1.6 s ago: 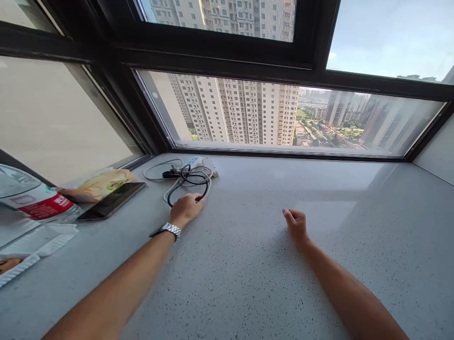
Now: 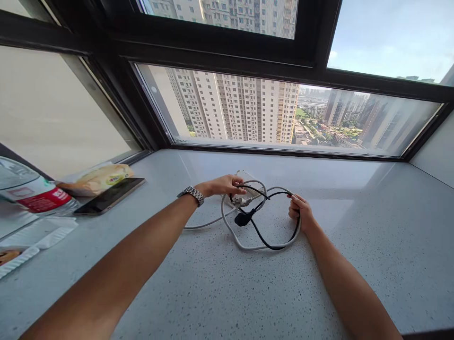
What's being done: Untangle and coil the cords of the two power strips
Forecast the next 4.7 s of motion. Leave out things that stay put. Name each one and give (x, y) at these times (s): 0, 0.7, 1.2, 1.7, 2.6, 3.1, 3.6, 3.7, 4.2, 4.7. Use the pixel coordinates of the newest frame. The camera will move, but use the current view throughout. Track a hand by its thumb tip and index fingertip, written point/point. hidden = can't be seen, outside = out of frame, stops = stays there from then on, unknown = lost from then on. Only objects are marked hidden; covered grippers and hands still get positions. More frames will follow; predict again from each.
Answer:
white and blue power strip with gray cord: (233, 195) (229, 184) (230, 186) (230, 186) (230, 188) (227, 186) (225, 257) (221, 255) (225, 188) (230, 190)
cream power strip with black cord: (245, 182) (248, 182) (253, 187) (254, 186) (263, 184) (264, 185) (259, 187) (260, 189) (260, 183) (274, 192)
left hand: (249, 194)/(240, 192) (258, 196)/(245, 202) (259, 198)/(248, 208) (259, 204)/(257, 207) (253, 215)/(256, 210) (240, 198)/(239, 194) (248, 182)/(250, 174) (254, 178)/(256, 172) (262, 196)/(267, 188) (212, 195)/(212, 192)
right hand: (291, 197)/(287, 198) (282, 202)/(284, 209) (284, 201)/(284, 209) (286, 202)/(286, 206) (303, 180)/(299, 192) (352, 191)/(353, 208) (308, 247)/(322, 265) (310, 250)/(326, 264) (281, 196)/(282, 193) (328, 195)/(329, 197)

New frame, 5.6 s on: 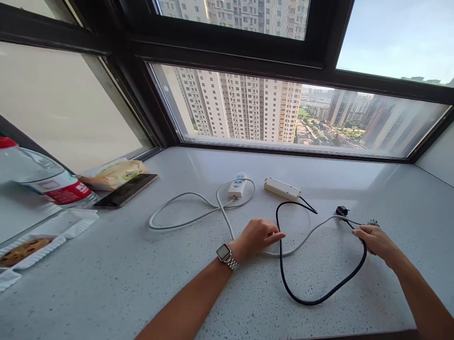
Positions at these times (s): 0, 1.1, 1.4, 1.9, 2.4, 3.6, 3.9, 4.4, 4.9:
cream power strip with black cord: (282, 190) (281, 190) (280, 190) (279, 190) (291, 179) (285, 181) (296, 181) (304, 203) (297, 203)
left hand: (284, 234)/(271, 240) (256, 196)/(259, 209) (215, 186)/(213, 199) (135, 164)/(135, 181) (108, 102)/(118, 145) (292, 203)/(275, 220) (237, 154)/(220, 185) (243, 183)/(223, 205) (271, 191)/(265, 203)
right hand: (350, 230)/(365, 242) (255, 235)/(264, 234) (281, 250)/(279, 250) (271, 250)/(274, 251) (312, 202)/(323, 213) (278, 240)/(289, 250) (286, 225)/(293, 231) (310, 203)/(307, 210) (304, 208)/(298, 216)

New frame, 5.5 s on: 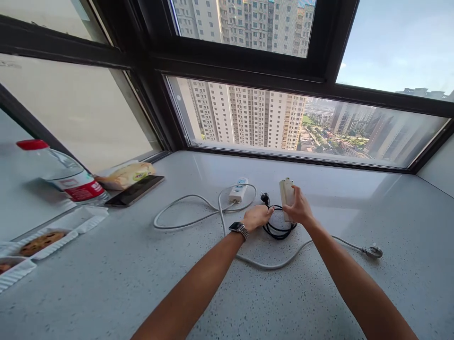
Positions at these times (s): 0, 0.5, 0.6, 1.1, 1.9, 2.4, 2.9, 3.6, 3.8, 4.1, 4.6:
white and blue power strip with gray cord: (239, 190) (239, 190) (239, 190) (239, 190) (238, 190) (236, 189) (237, 190) (240, 190) (242, 191) (237, 186) (249, 196)
cream power strip with black cord: (287, 197) (290, 204) (293, 204) (356, 194) (373, 196) stops
left hand: (276, 207)/(265, 213) (226, 181)/(270, 182) (227, 182)/(270, 182) (242, 190)/(259, 193) (265, 210)/(262, 224) (293, 240)/(284, 202) (259, 131)/(269, 157) (278, 197)/(274, 211) (291, 197)/(289, 212) (273, 167)/(260, 191) (189, 165)/(177, 199)
right hand: (285, 206)/(290, 188) (264, 225)/(269, 208) (268, 223)/(271, 208) (337, 189)/(336, 183) (366, 238)/(376, 242) (302, 205)/(308, 190) (284, 223)/(244, 230) (299, 212)/(295, 221) (274, 235)/(278, 236) (271, 237)/(275, 239) (306, 210)/(317, 217)

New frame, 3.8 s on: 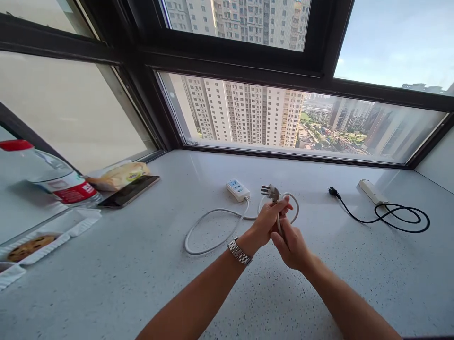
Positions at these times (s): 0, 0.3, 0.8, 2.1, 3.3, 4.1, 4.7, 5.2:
white and blue power strip with gray cord: (238, 191) (233, 186) (245, 196) (287, 191) (300, 205) (269, 246) (255, 219) (271, 219)
left hand: (289, 196)/(286, 211) (269, 166)/(256, 191) (179, 165)/(168, 202) (246, 204)/(226, 219) unknown
right hand: (272, 235)/(276, 236) (268, 237)/(273, 239) (303, 209)/(315, 215) (313, 184)/(322, 186) (302, 189)/(309, 194) (277, 263)/(274, 232) (263, 225)/(258, 208) (261, 244)/(263, 224)

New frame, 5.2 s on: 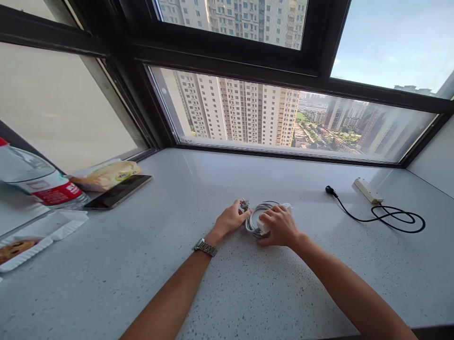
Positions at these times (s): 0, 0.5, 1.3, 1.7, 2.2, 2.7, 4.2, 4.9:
white and blue power strip with gray cord: (270, 218) (390, 259) (429, 242) stops
left hand: (252, 211)/(246, 205) (299, 253)/(292, 247) (279, 230)/(276, 237) (280, 230)/(275, 236) (281, 231)/(274, 236) (275, 229)/(276, 222) (275, 225)/(273, 223) (260, 210)/(266, 210)
right hand: (260, 243)/(261, 223) (381, 278)/(370, 259) (344, 233)/(354, 249) (281, 217)/(284, 226) (281, 226)/(289, 237) (280, 228)/(276, 218) (337, 208)/(346, 205) (280, 226)/(276, 220)

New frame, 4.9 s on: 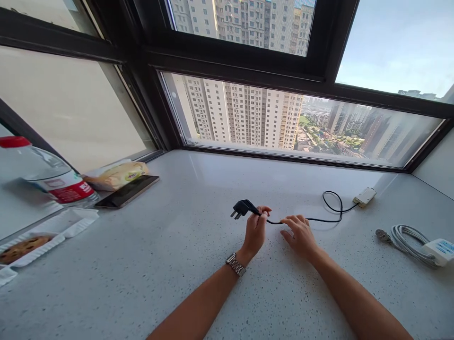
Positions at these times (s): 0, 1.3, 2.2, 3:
cream power strip with black cord: (365, 196) (361, 201) (344, 212) (325, 227)
left hand: (264, 212)/(270, 212) (288, 230)/(279, 238) (225, 192)/(225, 205) (274, 218)/(272, 219)
right hand: (283, 229)/(280, 223) (275, 238)/(280, 251) (305, 211)/(316, 224) (269, 242)/(269, 222)

